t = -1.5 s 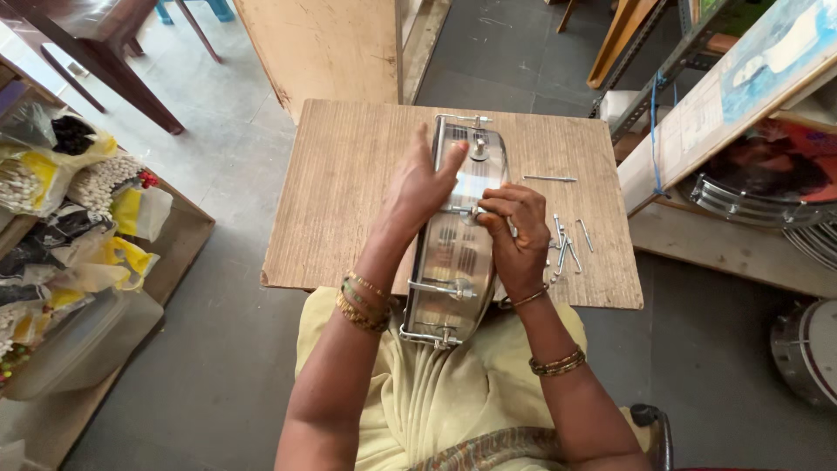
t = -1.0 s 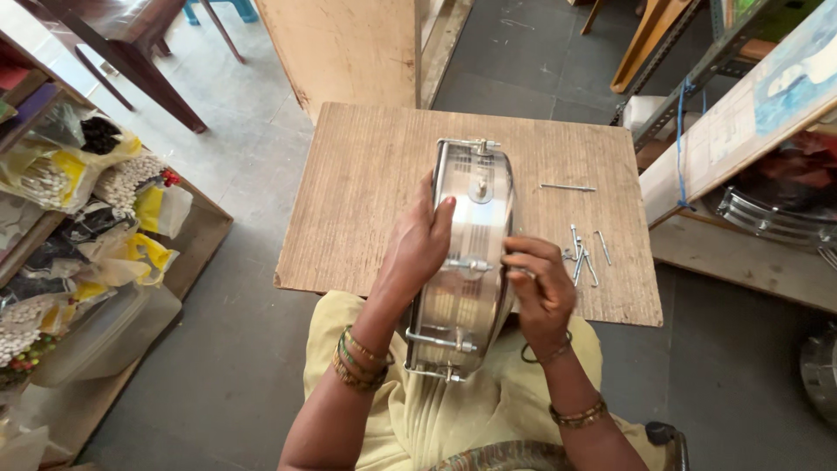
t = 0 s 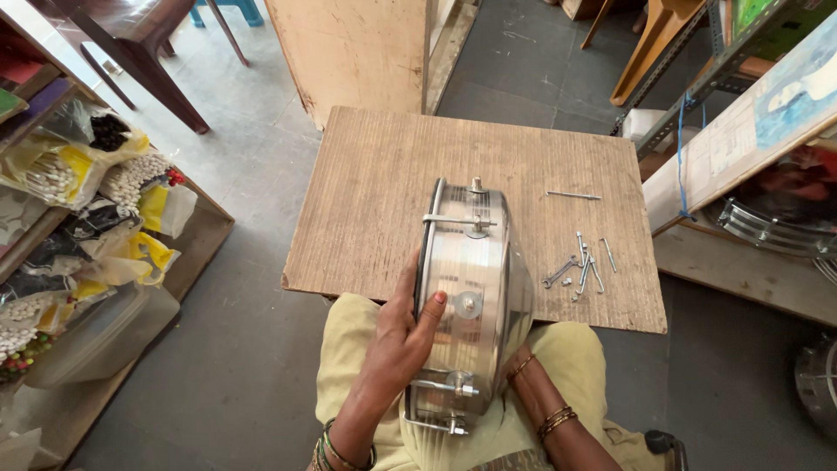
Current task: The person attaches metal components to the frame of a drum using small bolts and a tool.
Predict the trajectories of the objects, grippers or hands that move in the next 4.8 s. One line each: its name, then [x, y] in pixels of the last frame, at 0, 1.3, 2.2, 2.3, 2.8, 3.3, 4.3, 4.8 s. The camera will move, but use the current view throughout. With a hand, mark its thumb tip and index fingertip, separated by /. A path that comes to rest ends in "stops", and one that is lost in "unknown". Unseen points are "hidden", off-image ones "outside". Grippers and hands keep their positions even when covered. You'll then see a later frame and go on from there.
steel drum with colourful head: [468, 304] [501, 228] [507, 247] [503, 249] [501, 253] [502, 258] stops
metal hook bolt: [596, 273] [618, 262] [630, 284] [635, 278] [626, 274] [585, 290] [544, 279] [555, 263]
left hand: [441, 293]/[421, 248] [467, 234]/[448, 197] [477, 237]/[461, 192] [476, 234]/[459, 191] [482, 235]/[462, 192] [492, 235]/[467, 188] [536, 272]/[473, 194] [531, 272]/[471, 194]
right hand: [483, 290]/[453, 294] [611, 275]/[612, 272] [629, 283]/[633, 276] [640, 278]/[643, 274] [639, 247]/[638, 240] [566, 234]/[592, 239] [556, 209]/[567, 227] [592, 233]/[583, 236]

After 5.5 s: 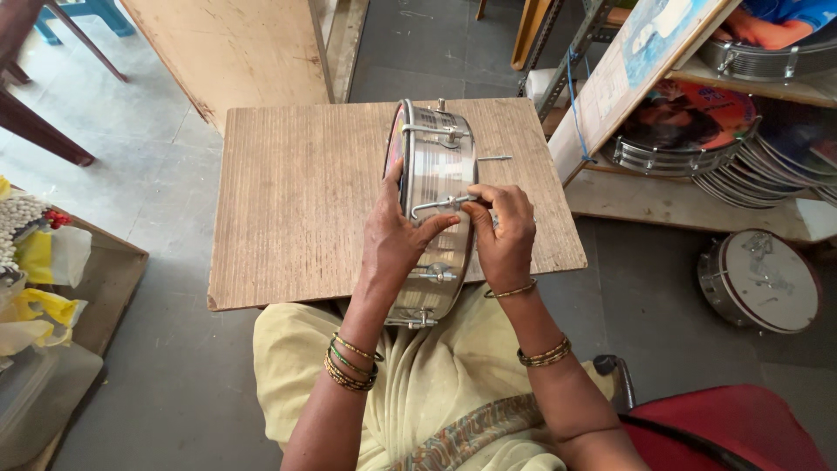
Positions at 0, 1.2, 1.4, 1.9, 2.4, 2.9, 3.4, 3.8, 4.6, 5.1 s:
metal hook bolt: [442, 204] [437, 195] [437, 194] [429, 195] [424, 192] [422, 190] [425, 184] stops
left hand: [458, 221]/[402, 156] [421, 193]/[403, 165] [429, 195]/[405, 171] [395, 197]/[389, 180] [394, 194]/[390, 181] [385, 195]/[387, 186] [409, 213]/[389, 187] [402, 213]/[374, 170] [400, 213]/[391, 171] [405, 208]/[395, 164]
right hand: [464, 203]/[473, 190] [459, 208]/[469, 198] [457, 206]/[466, 196] [459, 202]/[461, 192] [456, 201]/[460, 189] [454, 199]/[457, 189] [453, 189]/[459, 180] [452, 192]/[459, 180] [449, 192]/[456, 187] [454, 199]/[459, 178]

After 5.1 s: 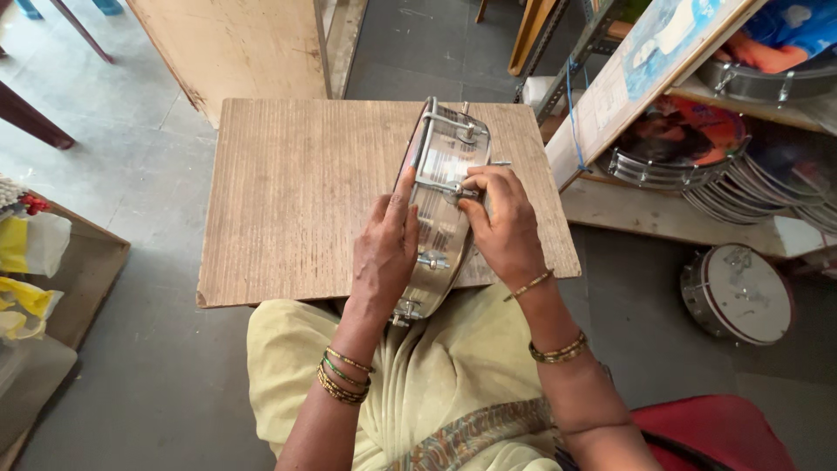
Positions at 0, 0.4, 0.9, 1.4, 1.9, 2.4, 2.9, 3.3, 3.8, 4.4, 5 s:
steel drum with colourful head: [445, 209] [441, 205] [433, 208] [432, 206] [432, 209] [434, 209] [436, 212] [435, 211] [436, 211] [433, 213] [422, 229]
metal hook bolt: [442, 187] [435, 180] [428, 186] [430, 185] [425, 195] [426, 195] [429, 199] [430, 199] [429, 198] [420, 202] [416, 254]
left hand: [414, 209]/[407, 164] [410, 204]/[395, 162] [418, 207]/[394, 166] [413, 212]/[392, 169] [408, 219]/[387, 176] [410, 225]/[388, 180] [413, 227]/[390, 183] [412, 227]/[390, 181] [411, 226]/[390, 183] [402, 231]/[382, 188] [395, 188]/[363, 145]
right hand: [465, 201]/[471, 181] [464, 200]/[472, 175] [458, 196]/[460, 181] [458, 188]/[468, 182] [454, 202]/[462, 193] [456, 201]/[458, 197] [457, 208]/[464, 200] [452, 208]/[459, 199] [449, 205]/[456, 196] [444, 208]/[450, 198] [421, 259]/[431, 247]

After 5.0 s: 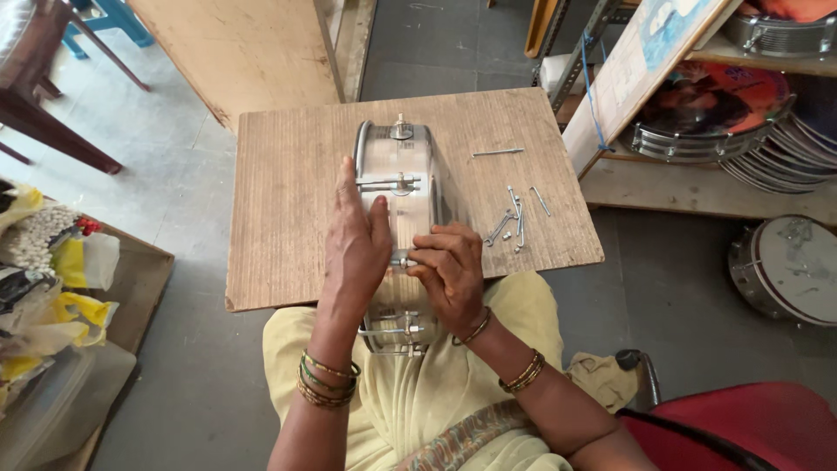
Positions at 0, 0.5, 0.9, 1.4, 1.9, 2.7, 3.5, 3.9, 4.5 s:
steel drum with colourful head: [405, 235] [402, 236] [409, 238] [412, 241] [402, 244] [426, 236] [427, 236] [423, 220] [390, 203]
metal hook bolt: [400, 262] [396, 264] [405, 271] [427, 293] [432, 293] [452, 301] [442, 325] [409, 343] [390, 317]
left hand: [376, 198]/[341, 158] [365, 205]/[337, 163] [374, 210]/[346, 172] [385, 238]/[349, 194] [394, 233]/[359, 191] [398, 250]/[366, 204] [382, 269]/[348, 229] [359, 293]/[335, 258] [359, 289]/[342, 259]
right hand: [407, 265]/[414, 253] [404, 270]/[412, 254] [418, 274]/[422, 261] [428, 211]/[429, 204] [433, 210]/[441, 207] [467, 206]/[445, 203] [455, 212]/[432, 214] [465, 167]/[443, 170] [451, 145]/[431, 131]

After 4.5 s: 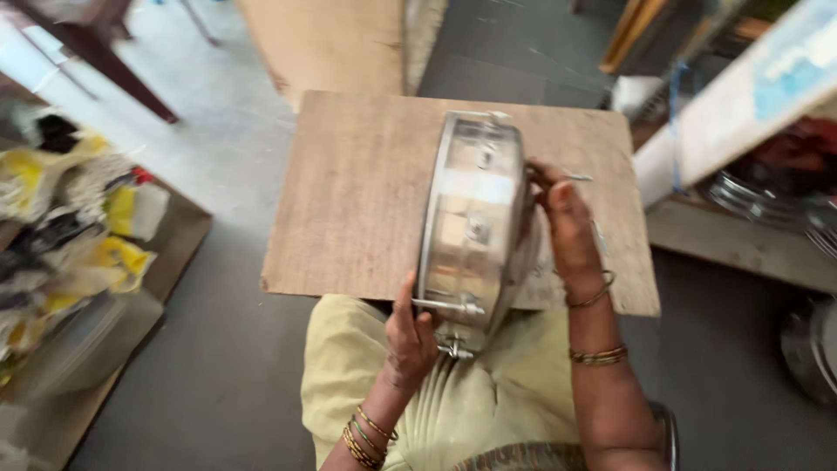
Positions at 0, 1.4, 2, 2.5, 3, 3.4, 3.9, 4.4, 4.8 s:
steel drum with colourful head: [476, 230] [499, 220] [504, 205] [498, 222] [503, 235] [496, 243] [480, 249] stops
metal hook bolt: [452, 349] [491, 338] [493, 321] [483, 330] [477, 346] [471, 354] hidden hidden hidden
metal hook bolt: [585, 246] [585, 246] [591, 228] [600, 223] [612, 216] [579, 197] [502, 219] [513, 212] [510, 224]
left hand: [423, 309]/[411, 275] [452, 245]/[436, 212] [454, 230]/[435, 205] [447, 246]/[433, 214] [456, 243]/[441, 207] [458, 247]/[440, 208] [462, 248]/[435, 208] stops
right hand: [562, 189]/[535, 164] [568, 285]/[579, 294] [588, 236]/[593, 239] [579, 226]/[577, 229] [618, 207]/[624, 207] [602, 181]/[603, 176] [503, 208]/[513, 192] [543, 184]/[532, 170] [542, 229]/[549, 217]

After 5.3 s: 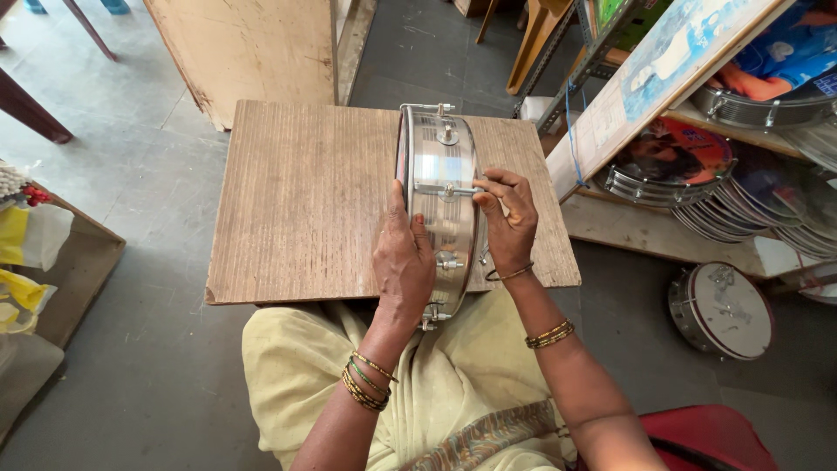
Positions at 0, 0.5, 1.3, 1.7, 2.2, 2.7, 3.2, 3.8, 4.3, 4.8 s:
metal hook bolt: [446, 190] [443, 187] [432, 189] [435, 192] [429, 190] [430, 190] [433, 191] [426, 181] [435, 189] [435, 191]
left hand: [418, 217]/[392, 180] [417, 219]/[392, 181] [417, 212]/[388, 171] [421, 215]/[396, 173] [418, 216]/[391, 174] [423, 212]/[393, 172] [424, 213]/[397, 173] [417, 202]/[389, 161] [426, 212]/[397, 171] [426, 216]/[393, 175]
right hand: [475, 196]/[477, 183] [465, 202]/[472, 185] [455, 199]/[468, 180] [461, 188]/[468, 184] [459, 184]/[477, 148] [460, 175]/[474, 140] [465, 168]/[477, 139] [451, 168]/[460, 151] [456, 192]/[462, 188] [461, 186]/[467, 184]

